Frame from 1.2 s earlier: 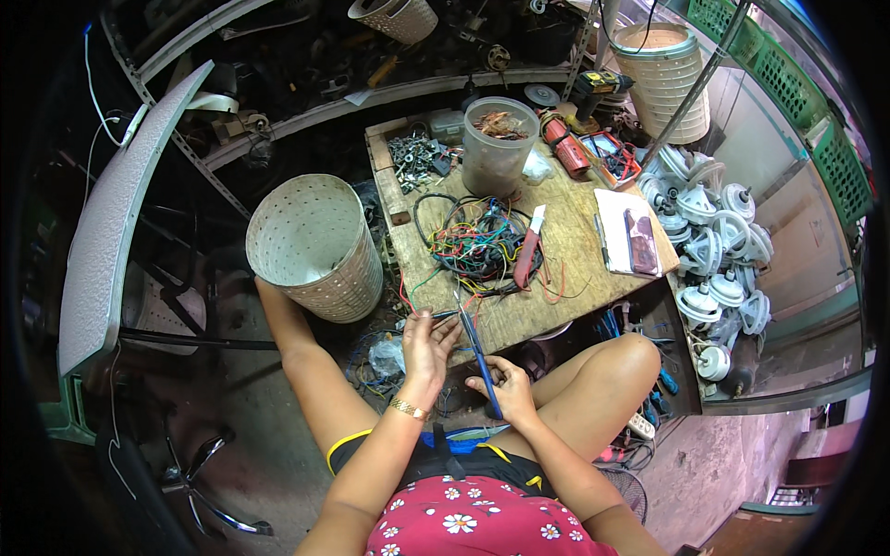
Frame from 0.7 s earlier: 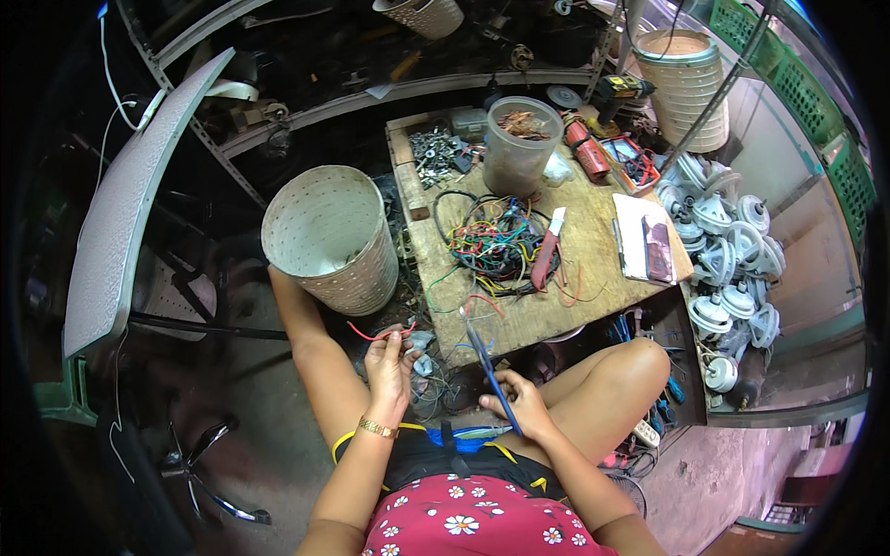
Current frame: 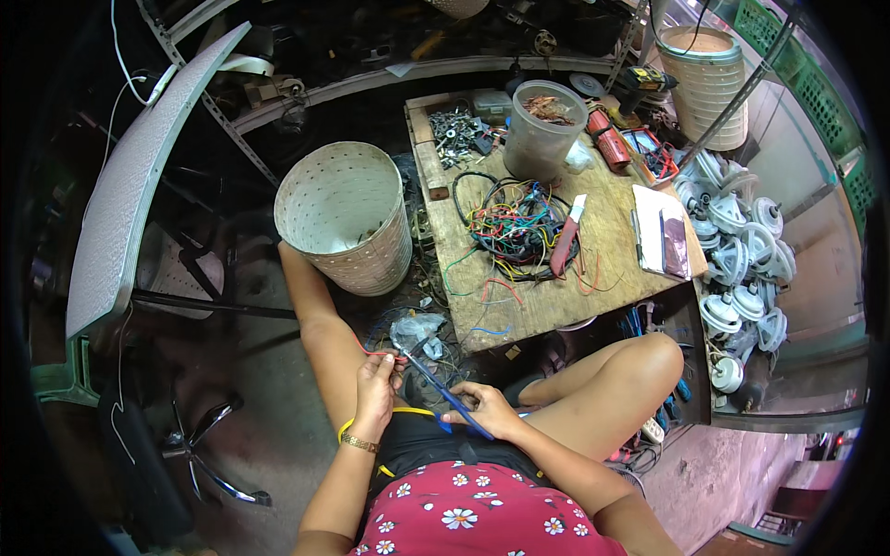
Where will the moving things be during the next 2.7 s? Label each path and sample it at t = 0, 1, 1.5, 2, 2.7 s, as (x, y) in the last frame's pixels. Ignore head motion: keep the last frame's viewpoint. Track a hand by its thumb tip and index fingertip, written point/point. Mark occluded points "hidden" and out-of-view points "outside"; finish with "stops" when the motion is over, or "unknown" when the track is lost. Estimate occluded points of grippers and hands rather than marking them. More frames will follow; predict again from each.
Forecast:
blue-handled scissors: (444, 391) (579, 231) stops
short red wire: (384, 354) (469, 331) (508, 356) (430, 335) (418, 346)
left hand: (390, 355)/(397, 354) (474, 338)/(483, 340) (490, 357)/(487, 356) (437, 339)/(434, 343) (422, 352)/(418, 352)
right hand: (444, 417)/(453, 399) (528, 297)/(524, 268) (542, 352)/(554, 347) (678, 255)/(671, 235) (683, 265)/(682, 252)

